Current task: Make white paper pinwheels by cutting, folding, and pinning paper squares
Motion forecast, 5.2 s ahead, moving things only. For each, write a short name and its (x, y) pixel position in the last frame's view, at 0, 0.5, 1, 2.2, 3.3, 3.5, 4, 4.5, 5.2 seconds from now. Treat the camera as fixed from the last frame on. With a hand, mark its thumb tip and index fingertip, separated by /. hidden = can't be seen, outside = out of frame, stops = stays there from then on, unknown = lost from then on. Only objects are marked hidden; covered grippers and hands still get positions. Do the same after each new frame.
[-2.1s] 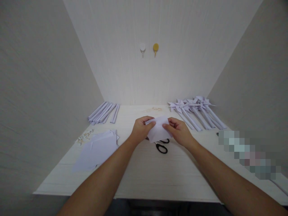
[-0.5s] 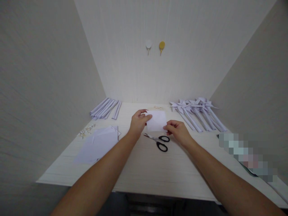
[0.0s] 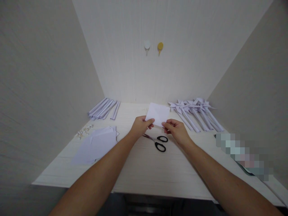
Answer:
small white paper square: (158, 115) (150, 112) (150, 111) (148, 109) (143, 105) (143, 105) (143, 104) (141, 104) (139, 103)
black-handled scissors: (156, 141) (156, 141) (156, 141) (162, 142) (164, 124) (162, 125) (161, 125) (160, 126) (159, 126)
left hand: (154, 120)/(153, 124) (148, 117)/(147, 119) (148, 116)/(147, 118) (145, 115)/(145, 117) (142, 112)/(142, 113) (143, 112)/(142, 113) (141, 112)/(140, 113) stops
right hand: (161, 122)/(165, 126) (158, 138)/(162, 136) (157, 144)/(161, 139) (167, 145)/(168, 144) (158, 128)/(165, 131) (156, 128)/(163, 131) stops

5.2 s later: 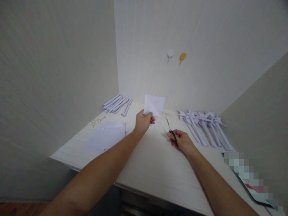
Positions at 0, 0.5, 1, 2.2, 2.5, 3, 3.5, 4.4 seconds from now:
small white paper square: (154, 105) (158, 107) (160, 109) (160, 109) (160, 110) stops
left hand: (152, 113)/(152, 115) (156, 116)/(155, 116) (157, 118)/(156, 118) (160, 117)/(159, 119) stops

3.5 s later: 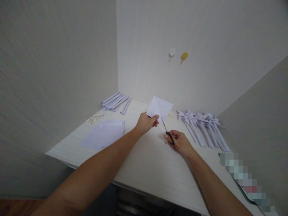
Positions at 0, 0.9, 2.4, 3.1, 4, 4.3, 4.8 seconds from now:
small white paper square: (159, 109) (160, 110) (163, 113) (163, 113) (162, 113) (162, 114) (160, 116)
left hand: (159, 117)/(157, 119) (159, 117)/(158, 120) (161, 121)/(160, 125) (162, 120)/(160, 124) (162, 120)/(159, 123) (157, 115)/(156, 116) (156, 115)/(157, 112)

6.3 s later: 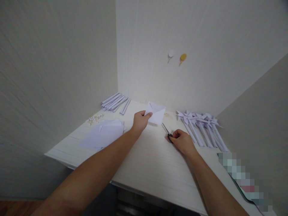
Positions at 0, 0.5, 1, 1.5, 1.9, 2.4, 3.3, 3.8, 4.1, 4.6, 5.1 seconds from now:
small white paper square: (155, 113) (155, 114) (158, 110) (201, 44) (205, 62) (186, 77) (191, 68) (189, 67) (188, 66) (188, 63) (187, 63)
left hand: (152, 114)/(153, 116) (153, 115)/(152, 117) (157, 113)/(155, 112) (200, 57)/(193, 55) (207, 57)/(202, 66) (195, 70)/(189, 76) (209, 57)/(195, 65) (207, 56)/(194, 64) (204, 56)/(192, 64) stops
right hand: (167, 136)/(174, 138) (169, 135)/(174, 137) (172, 128)/(171, 127) (203, 80)/(205, 71) (219, 85)/(222, 78) (206, 92)/(206, 88) (217, 80)/(221, 79) (211, 84)/(220, 80) (210, 83)/(219, 78) (209, 86)/(218, 76) (214, 83)/(218, 73)

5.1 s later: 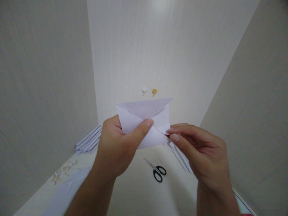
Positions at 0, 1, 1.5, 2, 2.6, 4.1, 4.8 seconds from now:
small white paper square: (146, 122) (148, 123) (148, 123) (155, 129) (150, 117) (148, 120) (151, 120)
left hand: (156, 120)/(151, 120) (157, 121)/(152, 121) (158, 121)/(153, 121) (156, 127)/(151, 124) (157, 119)/(155, 115) (157, 121)/(152, 118) (158, 122)/(153, 118)
right hand: (171, 136)/(169, 132) (169, 134)/(174, 131) (171, 131)/(179, 122) (175, 128)/(181, 122) (173, 128)/(177, 124) (170, 133)/(171, 130) (171, 131)/(175, 129)

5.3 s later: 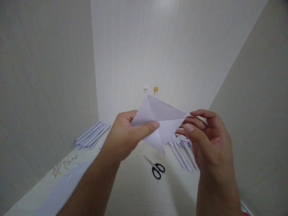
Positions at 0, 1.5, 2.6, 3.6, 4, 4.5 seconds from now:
small white paper square: (158, 122) (152, 116) (153, 115) (162, 129) (158, 122) (154, 121)
left hand: (161, 123)/(157, 125) (158, 116)/(153, 115) (159, 114)/(155, 115) (164, 130)/(158, 123) (164, 122)/(162, 121) (160, 120)/(159, 119)
right hand: (179, 126)/(191, 116) (171, 132)/(171, 130) (170, 130)/(173, 129) (178, 128)/(186, 124) (174, 127)/(182, 128) (176, 139)/(175, 135)

